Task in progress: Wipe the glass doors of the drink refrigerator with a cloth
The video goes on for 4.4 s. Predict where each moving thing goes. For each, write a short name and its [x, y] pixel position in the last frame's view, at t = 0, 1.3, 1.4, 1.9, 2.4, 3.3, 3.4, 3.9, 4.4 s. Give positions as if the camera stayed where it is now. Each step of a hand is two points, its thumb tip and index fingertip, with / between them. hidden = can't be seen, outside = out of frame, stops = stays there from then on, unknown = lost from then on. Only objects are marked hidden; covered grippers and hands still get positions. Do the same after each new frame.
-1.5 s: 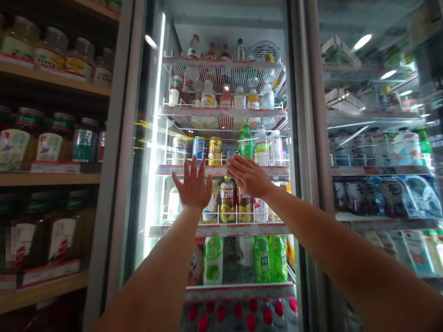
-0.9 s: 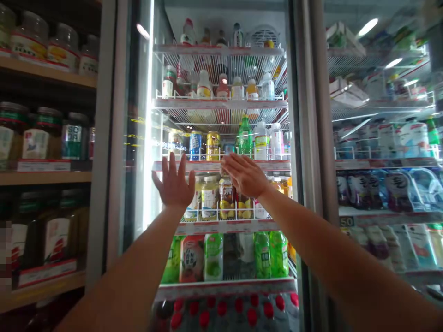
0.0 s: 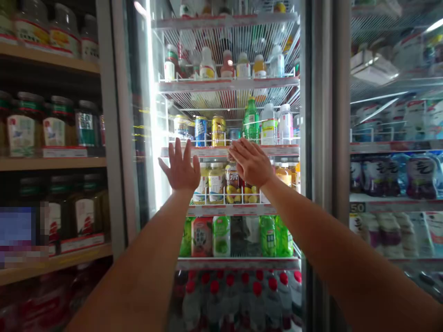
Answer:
brown and white patterned cloth: [238, 154] [223, 164] [210, 166] [208, 167] [216, 177] [182, 161] [223, 154] [199, 156] [203, 160]
left hand: [196, 158]/[189, 141] [195, 159]/[187, 142] [195, 159]/[187, 142] [198, 162]/[197, 147] [217, 172]/[211, 158] [204, 157]/[190, 141] [243, 157]/[235, 139] [215, 160]/[209, 143] [223, 161]/[211, 144]
right hand: [239, 161]/[230, 147] [216, 172]/[213, 153] [206, 172]/[202, 152] [248, 162]/[240, 142] [268, 156]/[262, 137] [271, 158]/[263, 138] stops

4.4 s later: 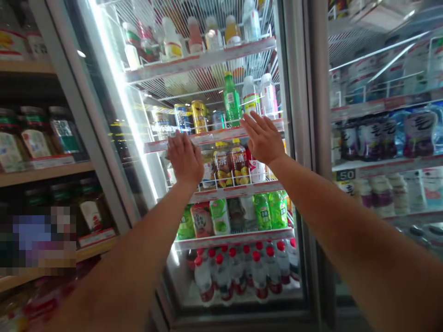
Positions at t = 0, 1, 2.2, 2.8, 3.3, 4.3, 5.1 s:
brown and white patterned cloth: [179, 150] hidden [199, 166] [189, 158] [201, 148] [192, 141] [195, 157]

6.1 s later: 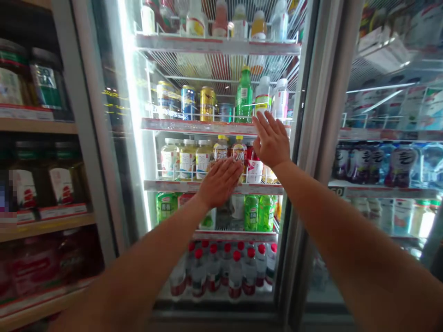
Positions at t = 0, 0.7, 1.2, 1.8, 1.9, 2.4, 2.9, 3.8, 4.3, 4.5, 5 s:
brown and white patterned cloth: hidden hidden [205, 163] [199, 138] [190, 132] [193, 139] [199, 145] [212, 132] [194, 139] [193, 143] [191, 145]
left hand: [235, 178]/[243, 162] [217, 149]/[219, 130] [215, 171]/[221, 154] [213, 150]/[215, 131] [210, 140]/[206, 119] [213, 143]/[208, 123] [215, 150]/[215, 131] [228, 140]/[228, 121] [208, 141]/[200, 121] [205, 147]/[199, 125] [186, 153]/[179, 132]
right hand: [258, 138]/[251, 117] [258, 139]/[251, 117] [258, 139]/[251, 117] [258, 139]/[251, 117] [258, 139]/[251, 117] [243, 148]/[250, 124] [243, 151]/[250, 130] [246, 155]/[241, 150] [247, 156]/[243, 150] [244, 155]/[240, 149] [196, 160]/[184, 146]

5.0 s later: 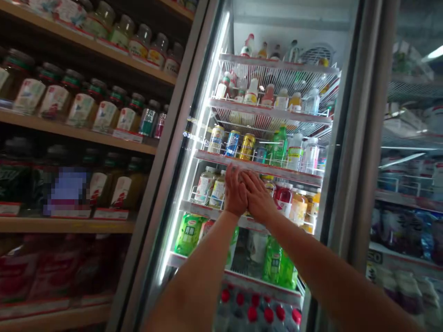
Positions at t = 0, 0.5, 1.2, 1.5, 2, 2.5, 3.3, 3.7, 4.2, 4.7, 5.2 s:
brown and white patterned cloth: [243, 179] [307, 179] [269, 191] [232, 192] [299, 191] [292, 204] [300, 165] [285, 170] [230, 183] [307, 181] [239, 192]
left hand: [241, 185]/[236, 167] [247, 183]/[243, 167] [216, 180]/[212, 165] [215, 180]/[212, 164] unknown
right hand: [243, 192]/[236, 179] [299, 192]/[299, 174] [252, 205]/[259, 184] [220, 218]/[224, 194] [282, 206]/[292, 187] [273, 218]/[286, 199] [285, 182]/[291, 163] [265, 184]/[276, 164] [217, 206]/[220, 184] [289, 195]/[296, 177] [225, 211]/[229, 190]

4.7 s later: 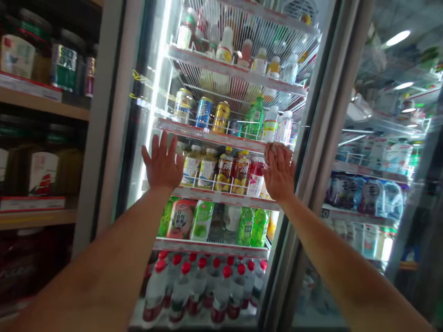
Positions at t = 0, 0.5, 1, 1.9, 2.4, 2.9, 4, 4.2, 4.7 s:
brown and white patterned cloth: [278, 155] [210, 168] [268, 169] [193, 166] [188, 174] [197, 174] [183, 145] [194, 170] [199, 173]
left hand: [183, 156]/[176, 135] [182, 155]/[176, 136] [183, 155]/[176, 136] [177, 155]/[176, 139] [177, 158]/[177, 151] [192, 161]/[193, 163] [206, 156]/[196, 136] [212, 181]/[211, 162] [214, 188]/[214, 168]
right hand: [261, 170]/[268, 151] [194, 190]/[198, 167] [255, 181]/[259, 162] [174, 189]/[179, 165] [252, 159]/[252, 140] stops

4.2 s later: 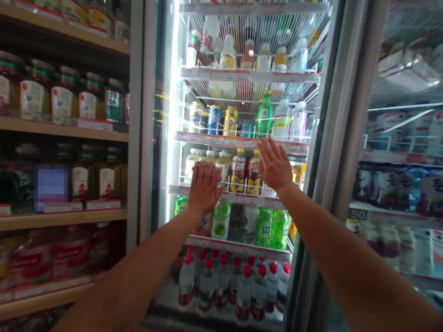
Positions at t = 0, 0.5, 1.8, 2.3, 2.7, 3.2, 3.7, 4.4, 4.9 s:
brown and white patterned cloth: [205, 173] [209, 176] [202, 156] [217, 173] [222, 175] [220, 175] [210, 173] [195, 178] [206, 181]
left hand: [222, 183]/[219, 165] [225, 188]/[223, 170] [221, 171]/[218, 152] [227, 189]/[232, 173] [235, 189]/[239, 172] [233, 186]/[235, 170] [229, 182]/[218, 165] [213, 180]/[198, 166] [222, 192]/[215, 174]
right hand: [260, 160]/[256, 142] [260, 161]/[256, 142] [256, 179]/[257, 161] stops

